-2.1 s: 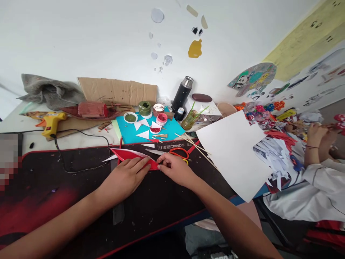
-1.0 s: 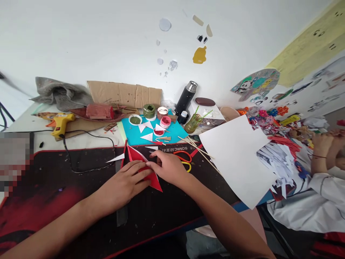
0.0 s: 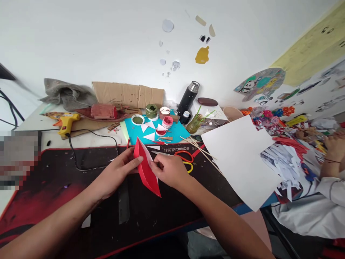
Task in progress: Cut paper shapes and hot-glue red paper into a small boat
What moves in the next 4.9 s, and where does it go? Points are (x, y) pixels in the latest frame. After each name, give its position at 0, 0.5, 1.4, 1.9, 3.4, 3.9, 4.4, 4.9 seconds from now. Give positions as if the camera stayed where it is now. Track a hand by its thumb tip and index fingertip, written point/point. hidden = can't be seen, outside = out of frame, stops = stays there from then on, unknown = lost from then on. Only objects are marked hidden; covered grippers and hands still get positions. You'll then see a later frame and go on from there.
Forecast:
red corrugated paper boat: (147, 168) (146, 170) (146, 170) (143, 174) (137, 155) (137, 155) (137, 155) (139, 159)
left hand: (145, 155)/(146, 148) (145, 157)/(146, 154) (143, 154)/(144, 150) (141, 154)/(140, 149) (135, 152)/(129, 147) (135, 151)/(128, 143) (132, 150)/(127, 143) (136, 155)/(130, 145)
right hand: (151, 163)/(155, 168) (148, 161)/(146, 158) (142, 163)/(143, 151) (143, 163)/(142, 153) (147, 170)/(149, 156) (156, 169)/(155, 157) (165, 164)/(165, 167) (164, 167)/(166, 173)

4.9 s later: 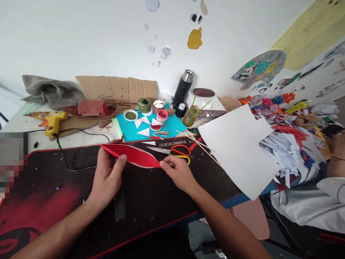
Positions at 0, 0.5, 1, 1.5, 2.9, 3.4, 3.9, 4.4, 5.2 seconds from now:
red corrugated paper boat: (132, 155) (136, 170) (126, 153) (122, 145) (128, 153) (132, 152) (125, 154) (138, 153) (136, 154)
left hand: (128, 151)/(121, 142) (133, 149)/(129, 146) (120, 134)/(117, 131) (113, 129)/(109, 123) (115, 132)/(121, 126) (131, 143)/(132, 138) (134, 142)/(128, 148) (135, 146)/(135, 142) (132, 151)/(134, 145)
right hand: (159, 162)/(162, 168) (151, 171)/(156, 175) (147, 171)/(152, 175) (144, 161)/(149, 170) (144, 161)/(150, 170) (138, 158)/(146, 167) (138, 163)/(143, 171) (146, 158)/(150, 166) (147, 157)/(150, 164)

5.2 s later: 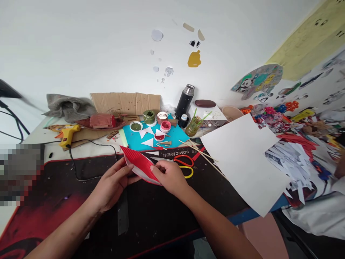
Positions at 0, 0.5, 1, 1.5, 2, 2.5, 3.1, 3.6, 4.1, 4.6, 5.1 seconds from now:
red corrugated paper boat: (140, 165) (137, 166) (135, 167) (130, 163) (130, 164) (129, 163) (134, 157) (141, 152) (149, 161) (163, 150) (163, 150)
left hand: (137, 162)/(139, 156) (140, 162)/(139, 156) (137, 158)/(137, 156) (130, 152)/(130, 149) (132, 154)/(130, 152) (131, 153)/(129, 149) (137, 146)/(135, 144) (144, 152)/(142, 147) (150, 158)/(152, 152) (151, 167)/(152, 151) (146, 159)/(147, 154)
right hand: (151, 168)/(154, 175) (147, 172)/(151, 176) (145, 173)/(149, 174) (151, 173)/(155, 180) (151, 174)/(161, 182) (151, 172)/(162, 182) (147, 172)/(149, 180) (146, 167)/(146, 171) (143, 171)/(145, 169) (156, 154)/(156, 159) (155, 154)/(153, 158)

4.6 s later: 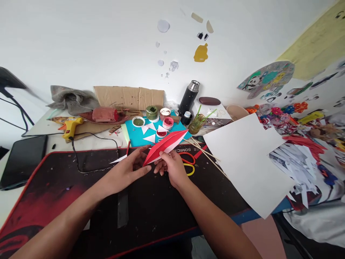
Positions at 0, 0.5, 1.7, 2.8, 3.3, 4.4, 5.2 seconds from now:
red corrugated paper boat: (164, 147) (164, 146) (146, 141) (150, 143) (143, 148) (140, 150) (143, 147)
left hand: (152, 163)/(153, 147) (147, 154)/(149, 150) (120, 137)/(127, 136) (126, 140)/(129, 135) (126, 140)/(126, 137) (119, 138)/(123, 137) (114, 134)/(122, 133)
right hand: (157, 150)/(157, 155) (157, 150)/(155, 154) (170, 135)/(164, 145) (164, 142)/(161, 140) (153, 151)/(154, 145) (148, 155)/(151, 147) (155, 150)/(154, 146)

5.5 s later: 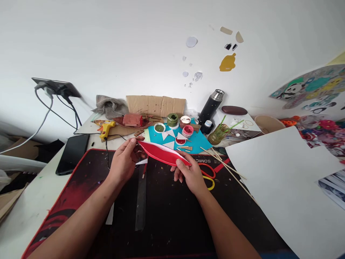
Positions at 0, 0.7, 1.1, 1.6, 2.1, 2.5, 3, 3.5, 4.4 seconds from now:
red corrugated paper boat: (162, 153) (162, 154) (162, 154) (156, 147) (156, 147) (157, 148) (157, 149) (163, 150) (165, 150)
left hand: (139, 138)/(142, 139) (141, 140)/(138, 142) (143, 142)/(139, 143) (137, 139)/(130, 136) (137, 140)/(130, 137) (139, 140)/(132, 137) (139, 139)/(133, 137) (142, 141)/(144, 140) (142, 143)/(143, 143)
right hand: (176, 158)/(173, 153) (177, 157)/(173, 152) (177, 157)/(173, 152) (191, 150)/(178, 151) (183, 153)/(180, 158) (183, 152)/(181, 160) (183, 152)/(181, 160) (191, 148)/(190, 160) (194, 148)/(190, 157)

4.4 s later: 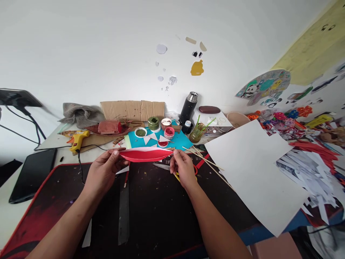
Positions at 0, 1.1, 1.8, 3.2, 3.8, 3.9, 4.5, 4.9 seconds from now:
left hand: (120, 151)/(122, 151) (123, 152)/(123, 153) (121, 152)/(121, 154) (123, 152)/(121, 155) (124, 153)/(122, 156) (124, 153)/(122, 156) (126, 154)/(126, 152) (133, 155)/(131, 148)

